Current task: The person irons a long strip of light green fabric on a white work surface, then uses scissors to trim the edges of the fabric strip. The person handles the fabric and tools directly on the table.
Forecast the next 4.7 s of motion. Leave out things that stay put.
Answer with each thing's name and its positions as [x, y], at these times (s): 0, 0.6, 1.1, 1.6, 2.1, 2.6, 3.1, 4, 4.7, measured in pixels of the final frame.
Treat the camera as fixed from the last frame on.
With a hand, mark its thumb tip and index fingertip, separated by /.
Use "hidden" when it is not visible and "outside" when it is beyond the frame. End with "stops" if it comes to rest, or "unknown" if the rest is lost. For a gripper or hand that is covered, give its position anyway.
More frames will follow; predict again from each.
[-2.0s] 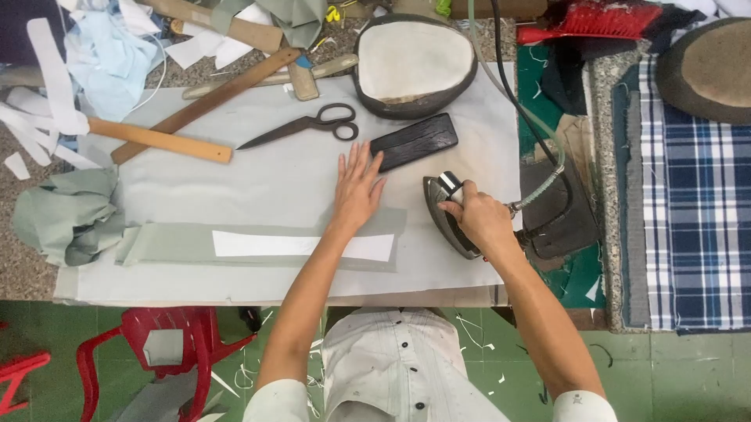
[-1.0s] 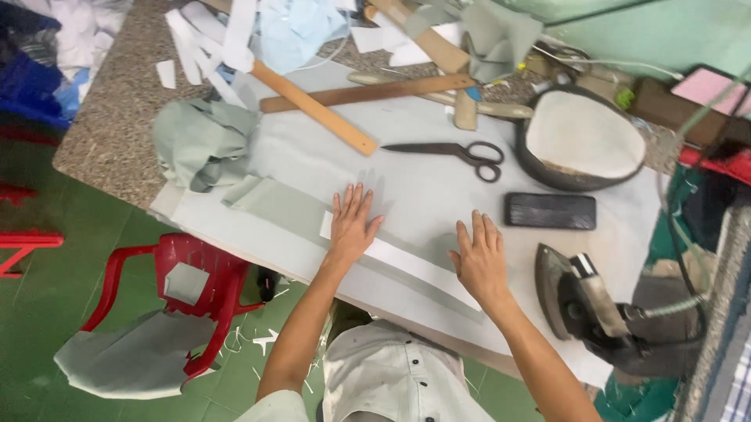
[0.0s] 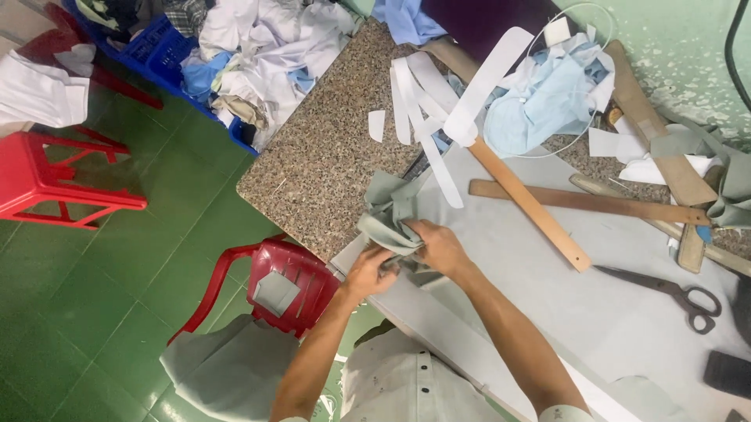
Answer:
crumpled light green fabric: [395, 219] [540, 164] [539, 164] stops
small white interfacing piece: [377, 124] [377, 124] [390, 127] [523, 289] [637, 405] outside outside [560, 373] [560, 373]
small white interfacing piece: [377, 124] [377, 124] [390, 127] [516, 288] [586, 349] [658, 369] [658, 369] [634, 373] outside
left hand: [399, 267]/[406, 248] [433, 140]/[427, 127] [390, 130]/[391, 129] [516, 286]/[516, 283] [588, 350]/[593, 353] [676, 386]/[646, 352] outside [522, 368]/[517, 358] outside
right hand: [410, 246]/[400, 222] [532, 200]/[597, 163] [532, 214]/[569, 198] [549, 325]/[551, 314] [611, 409]/[606, 401] outside outside [619, 370]/[619, 364] outside

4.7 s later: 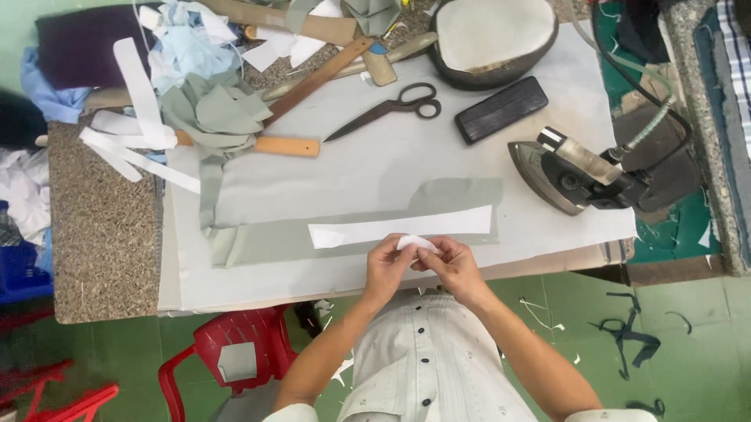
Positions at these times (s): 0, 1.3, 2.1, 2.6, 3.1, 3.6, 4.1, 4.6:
steam iron: [571, 173] [571, 173] [571, 173] [561, 169] [579, 168] [569, 168] [560, 213] [547, 217]
small white interfacing piece: [417, 244] [274, 250] [244, 264] [412, 225] [446, 217] stops
left hand: [414, 246]/[415, 245] [278, 255]/[270, 239] [246, 268]/[245, 257] [399, 223]/[401, 222] [445, 256]/[424, 231] [454, 262]/[440, 246] [474, 258]/[455, 228] [476, 255]/[457, 225]
right hand: [418, 252]/[417, 246] [409, 262]/[419, 238] [412, 264]/[425, 240] [555, 162]/[571, 129] [503, 238]/[495, 205] [561, 162]/[578, 135] [555, 213]/[557, 196] [538, 224]/[543, 198]

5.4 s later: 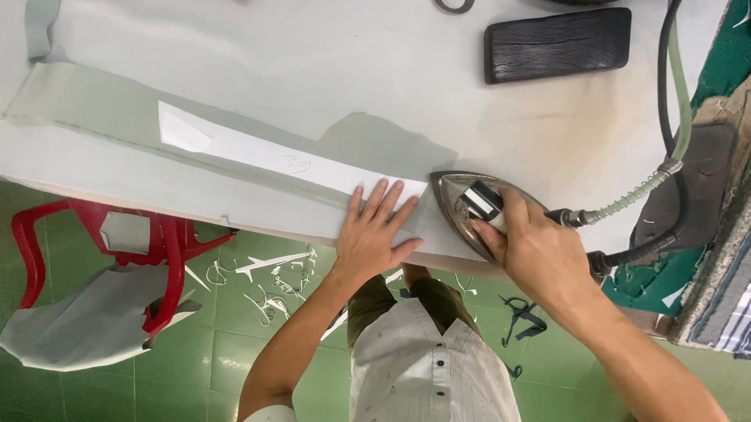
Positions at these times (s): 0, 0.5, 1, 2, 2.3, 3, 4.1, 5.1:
steam iron: [499, 220] [488, 219] [488, 218] [489, 218] [489, 219] [490, 219] [526, 217] [547, 217]
left hand: [424, 237]/[419, 197] [425, 236]/[420, 197] [415, 233]/[398, 197] [416, 239]/[407, 196] [412, 240]/[402, 205] [425, 249]/[412, 200] [420, 242]/[410, 198] [335, 193]/[300, 156]
right hand: [479, 225]/[506, 196] [465, 229]/[493, 200] [468, 226]/[496, 207] [468, 224]/[498, 206] [467, 226]/[497, 207] [462, 228]/[497, 204] [505, 215]/[546, 197] [545, 202]/[562, 177]

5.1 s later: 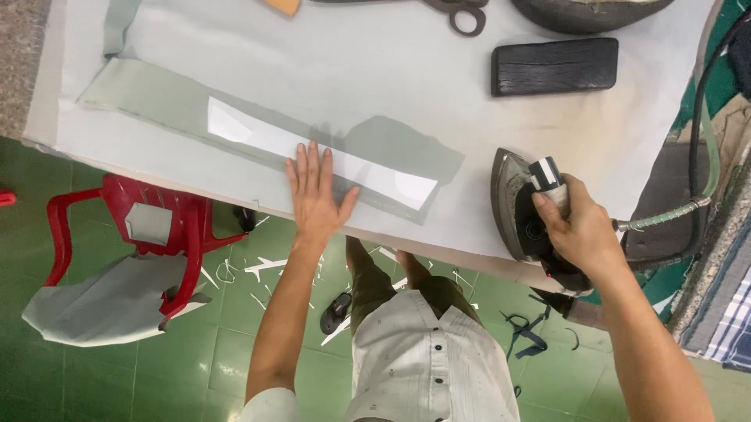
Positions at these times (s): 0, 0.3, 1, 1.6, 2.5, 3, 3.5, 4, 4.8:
steam iron: [542, 215] [481, 202] [423, 188] [426, 190] [423, 195] [418, 193] [418, 203] stops
black rectangular block: [554, 66] [554, 66] [554, 66] [571, 68] [379, 93] [306, 96] [258, 135] [261, 129] [245, 125]
left hand: [356, 185]/[328, 151] [346, 185]/[314, 151] [326, 137]/[322, 107] [497, 116]/[532, 79] [358, 122]/[364, 79] [301, 133]/[294, 85] [279, 158]/[245, 132] [280, 152]/[255, 117] [265, 144]/[244, 115]
right hand: [540, 199]/[556, 180] [458, 204]/[480, 170] [376, 191]/[400, 182] [379, 195]/[398, 181] [377, 197]/[401, 185] [373, 198]/[400, 187] [382, 199]/[398, 170] [380, 201]/[410, 191] [413, 190]/[414, 192]

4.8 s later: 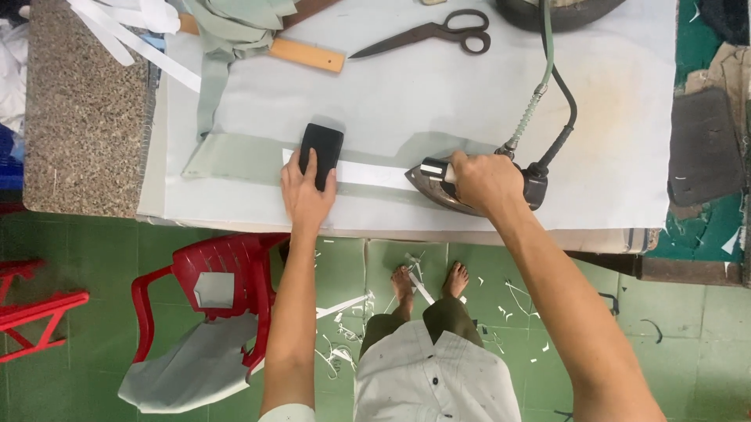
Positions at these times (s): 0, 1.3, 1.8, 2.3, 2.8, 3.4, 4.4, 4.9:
right hand: [468, 174]/[469, 176] [471, 173]/[468, 178] [471, 172]/[468, 177] [469, 175]/[466, 176] [466, 176]/[466, 176] [469, 174]/[468, 176] [453, 186]/[465, 175] [439, 189]/[461, 173]

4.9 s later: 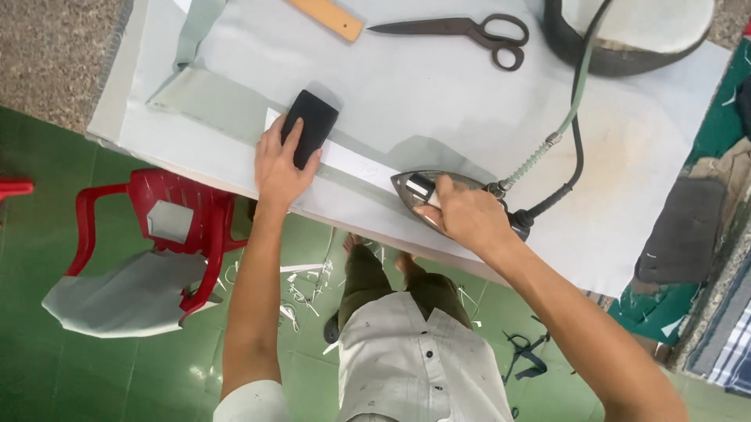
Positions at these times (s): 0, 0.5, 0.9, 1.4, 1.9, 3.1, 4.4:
steam iron: [455, 205] [455, 204] [461, 205] [470, 210] [491, 220] [628, 205] [565, 147]
black rectangular block: [307, 128] [308, 127] [349, 142] [351, 142] [350, 142] [491, 196] [483, 200]
left hand: [319, 148]/[301, 119] [320, 152]/[303, 123] [358, 167]/[345, 136] [360, 166]/[347, 135] [360, 166]/[348, 135] [494, 221]/[496, 190] [482, 226]/[480, 213]
right hand: [419, 209]/[447, 196] [421, 208]/[451, 200] [425, 205]/[451, 202] [432, 210]/[461, 207] [459, 215]/[485, 216] [601, 253]/[644, 216] [555, 126]/[584, 118]

